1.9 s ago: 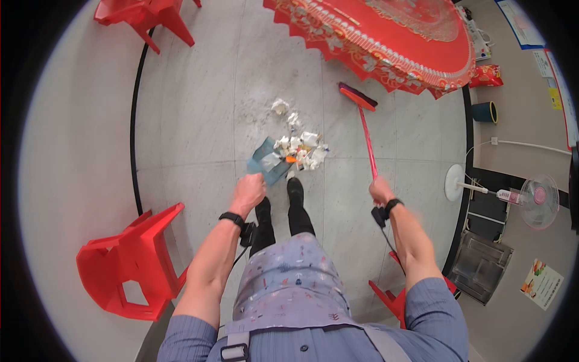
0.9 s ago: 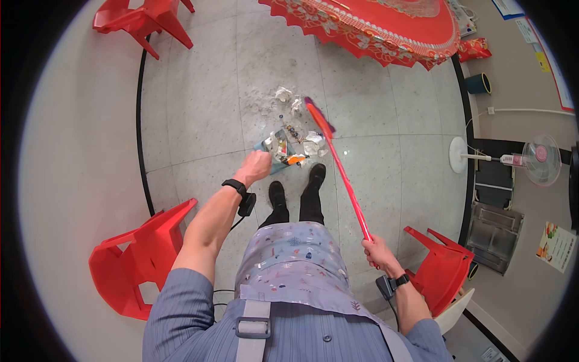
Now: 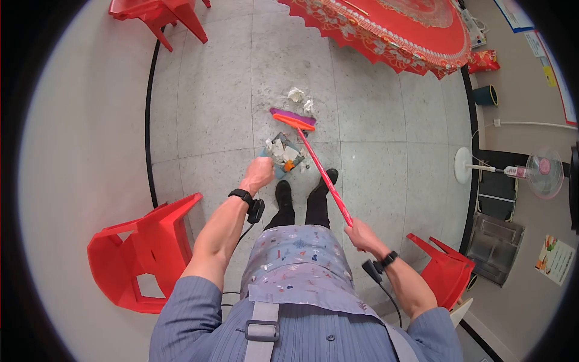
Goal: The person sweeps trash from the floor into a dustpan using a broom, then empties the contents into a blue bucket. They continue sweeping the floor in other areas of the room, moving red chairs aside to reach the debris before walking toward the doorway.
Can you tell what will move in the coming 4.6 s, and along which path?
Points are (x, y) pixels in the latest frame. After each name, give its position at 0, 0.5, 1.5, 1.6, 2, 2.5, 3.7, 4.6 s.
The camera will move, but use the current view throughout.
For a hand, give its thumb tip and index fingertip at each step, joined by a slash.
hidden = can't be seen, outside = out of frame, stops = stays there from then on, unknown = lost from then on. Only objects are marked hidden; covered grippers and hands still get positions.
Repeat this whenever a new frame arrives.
red broom with purple bristles: (318, 165) (315, 184) (310, 221) (293, 229) (288, 219) (263, 223) (265, 168) (359, 100)
blue-gray long-handled dustpan: (282, 155) (282, 159) (277, 187) (272, 188) (259, 197) (252, 194) (240, 182) (278, 134)
pile of crumpled paper and scraps: (284, 153) (283, 156) (278, 177) (276, 177) (263, 183) (256, 178) (248, 173) (274, 139)
left hand: (273, 169)/(270, 169) (270, 171)/(267, 170) (262, 202)/(260, 200) (261, 204)/(258, 202) (246, 205)/(245, 203) (244, 199)/(241, 197) (234, 192)/(231, 191) (259, 156)/(255, 157)
right hand: (347, 231)/(352, 235) (350, 259)/(354, 262) (300, 258)/(302, 261) (288, 264)/(290, 266) (287, 259)/(289, 263) (271, 267)/(273, 271) (301, 224)/(303, 217) (385, 148)/(385, 143)

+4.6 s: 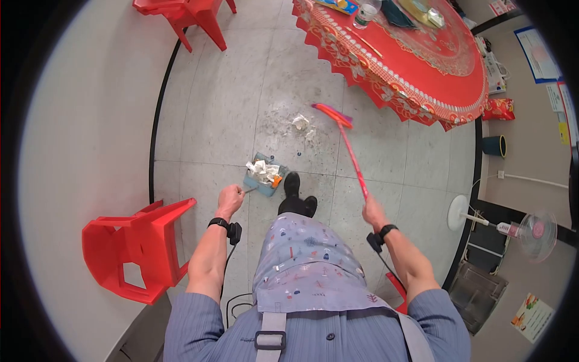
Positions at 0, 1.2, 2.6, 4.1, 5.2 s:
red broom with purple bristles: (351, 152) (365, 127) (338, 142) (294, 207) (282, 247)
blue-gray long-handled dustpan: (265, 175) (257, 154) (262, 161) (269, 239) (260, 256)
pile of crumpled paper and scraps: (265, 172) (257, 151) (261, 157) (266, 236) (259, 254)
left hand: (244, 193)/(241, 193) (240, 182)/(237, 183) (248, 192)/(245, 192) (267, 253)/(266, 252) (261, 268)/(259, 268)
right hand: (365, 205)/(367, 200) (376, 171)/(379, 170) (357, 183)/(359, 178) (330, 232)/(331, 229) (326, 266)/(327, 260)

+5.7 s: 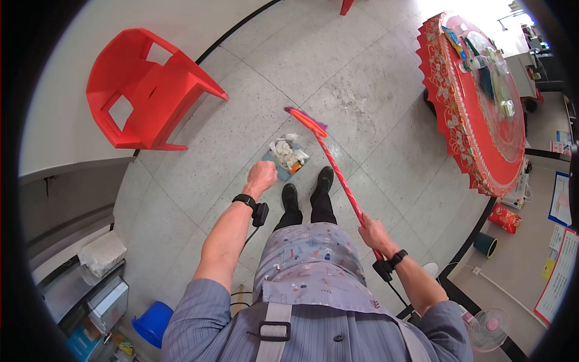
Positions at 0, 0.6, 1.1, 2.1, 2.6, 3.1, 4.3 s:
red broom with purple bristles: (337, 172) (307, 164) (296, 177) (296, 205) (264, 218) (189, 267) (118, 331)
blue-gray long-handled dustpan: (286, 159) (277, 167) (260, 175) (260, 178) (227, 210) (175, 274) (124, 349)
pile of crumpled paper and scraps: (289, 155) (282, 160) (268, 165) (271, 172) (246, 191) (201, 236) (139, 325)
left hand: (276, 173)/(273, 172) (267, 180)/(264, 179) (247, 189)/(244, 188) (253, 192)/(251, 192) (226, 232)/(224, 232) (182, 287)/(184, 289) (135, 360)/(137, 360)
right hand: (361, 229)/(362, 222) (342, 215)/(343, 210) (338, 215)/(337, 210) (329, 240)/(330, 235) (318, 234)/(317, 227) (221, 258)/(219, 252) (109, 310)/(109, 311)

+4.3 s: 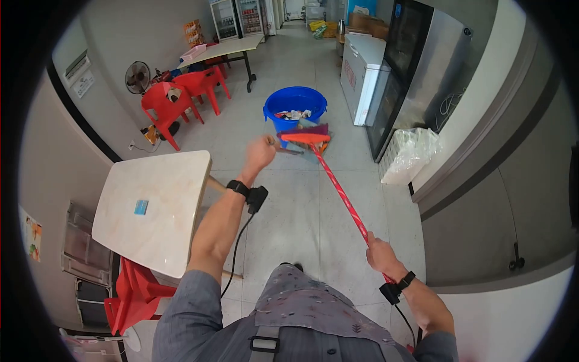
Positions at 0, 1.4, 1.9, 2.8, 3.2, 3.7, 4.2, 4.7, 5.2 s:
red broom with purple bristles: (338, 187) (304, 83) (311, 92) (321, 96) (302, 95) (307, 175) (296, 274) (253, 320) (233, 360)
blue-gray long-handled dustpan: (310, 145) (297, 72) (298, 77) (302, 69) (288, 63) (285, 205) (296, 314) (281, 357) outside
pile of crumpled paper and scraps: (314, 145) (294, 113) (294, 113) (294, 113) (294, 113) (294, 113) (294, 113) hidden hidden
left hand: (278, 143)/(273, 147) (275, 119)/(280, 119) (287, 126)/(291, 125) (282, 115)/(287, 115) (270, 116)/(273, 119) (292, 219)/(291, 225) (313, 324)/(314, 328) outside outside
right hand: (370, 250)/(371, 239) (333, 106)/(332, 103) (348, 117)/(345, 112) (362, 125)/(357, 118) (347, 121)/(341, 114) (342, 173)/(341, 173) (334, 241)/(331, 240) (265, 284)/(262, 282) (228, 328)/(228, 327)

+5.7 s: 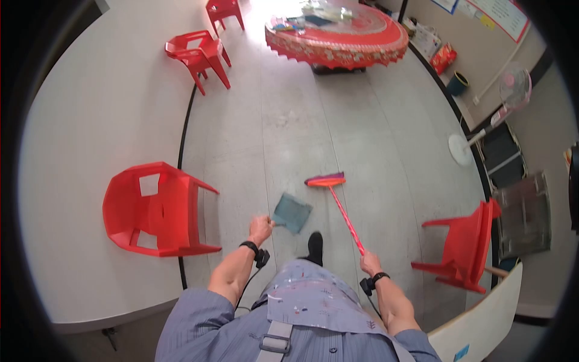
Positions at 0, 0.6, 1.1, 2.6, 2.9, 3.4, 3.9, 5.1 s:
red broom with purple bristles: (345, 214) (329, 141) (315, 99) (286, 94) (275, 86) (281, 91) (288, 99) (274, 88)
blue-gray long-handled dustpan: (291, 213) (284, 146) (280, 107) (266, 98) (264, 103) (262, 107) (264, 106) (261, 113)
left hand: (275, 223)/(270, 223) (272, 159)/(268, 161) (271, 116)/(268, 119) (263, 102)/(261, 105) (260, 109)/(257, 113) (258, 112)/(255, 115) (258, 112)/(256, 115) (254, 123)/(252, 127)
right hand: (362, 256)/(364, 255) (357, 169)/(358, 169) (344, 115)/(344, 114) (320, 96)/(320, 101) (297, 96)/(300, 98) (313, 93)/(314, 99) (308, 112)/(311, 114) (294, 98)/(297, 100)

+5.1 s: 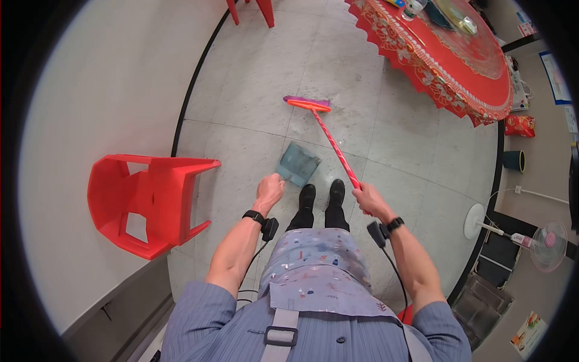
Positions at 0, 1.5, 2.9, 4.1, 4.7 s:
red broom with purple bristles: (334, 144) (332, 162) (440, 238) (391, 91) (357, 10)
blue-gray long-handled dustpan: (298, 165) (293, 158) (428, 178) (337, 51) outside
left hand: (284, 183)/(279, 183) (281, 164)/(276, 164) (409, 171)/(402, 168) (306, 55)/(299, 58) outside
right hand: (355, 193)/(357, 197) (362, 226)/(362, 228) (423, 284)/(424, 282) (411, 137)/(413, 140) (371, 33)/(371, 37)

